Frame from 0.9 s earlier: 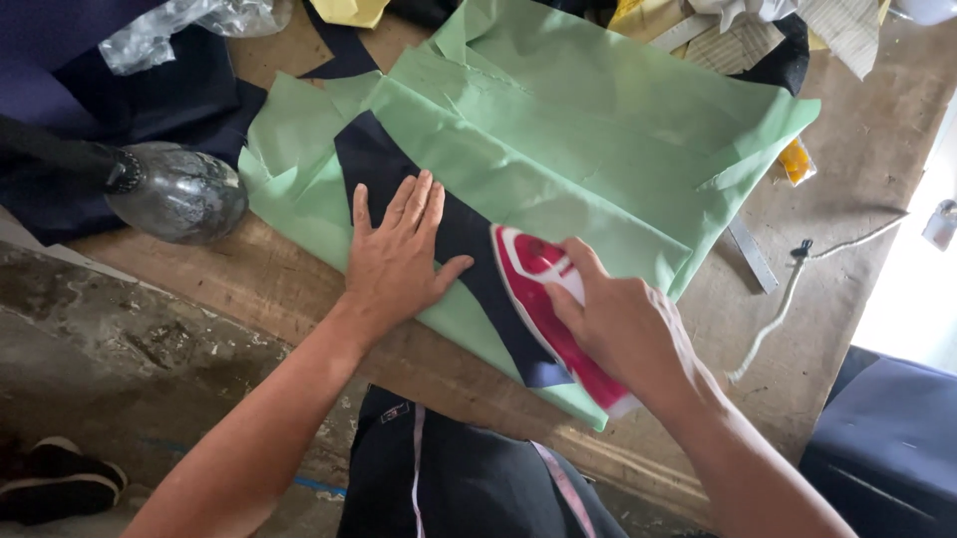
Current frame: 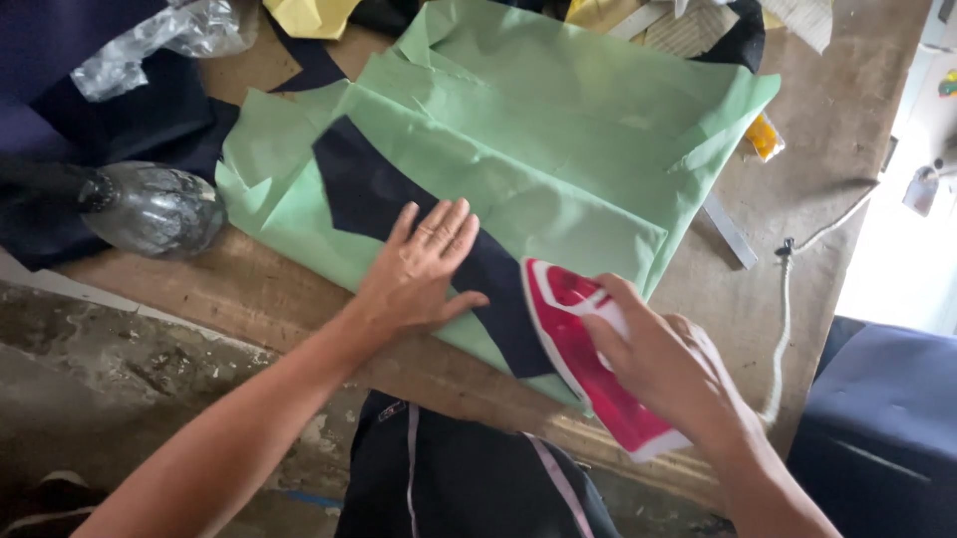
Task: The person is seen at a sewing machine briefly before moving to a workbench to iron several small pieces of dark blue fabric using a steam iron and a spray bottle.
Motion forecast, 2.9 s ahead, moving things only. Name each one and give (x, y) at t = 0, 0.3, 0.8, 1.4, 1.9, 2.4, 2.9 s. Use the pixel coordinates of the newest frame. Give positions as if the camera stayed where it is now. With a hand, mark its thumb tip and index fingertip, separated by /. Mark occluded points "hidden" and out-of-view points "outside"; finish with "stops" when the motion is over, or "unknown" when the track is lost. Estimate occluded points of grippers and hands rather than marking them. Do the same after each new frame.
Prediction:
red and white steam iron: (595, 351) (560, 319) (516, 286) (622, 202) (635, 219) stops
curved dark blue fabric piece: (438, 247) (469, 275) (466, 285) (476, 294) (456, 307) (471, 297) (511, 294)
left hand: (489, 311)/(480, 226) (467, 269)/(460, 210) (443, 261)/(423, 201) (472, 269)/(457, 263) (463, 266)/(443, 270) (460, 327)/(475, 265) (501, 261)/(492, 267)
right hand: (586, 318)/(593, 285) (556, 295)/(558, 261) (501, 257)/(508, 220) (589, 238)/(613, 187) (556, 339)/(554, 333) (557, 330)/(551, 327) (538, 342)/(554, 311)

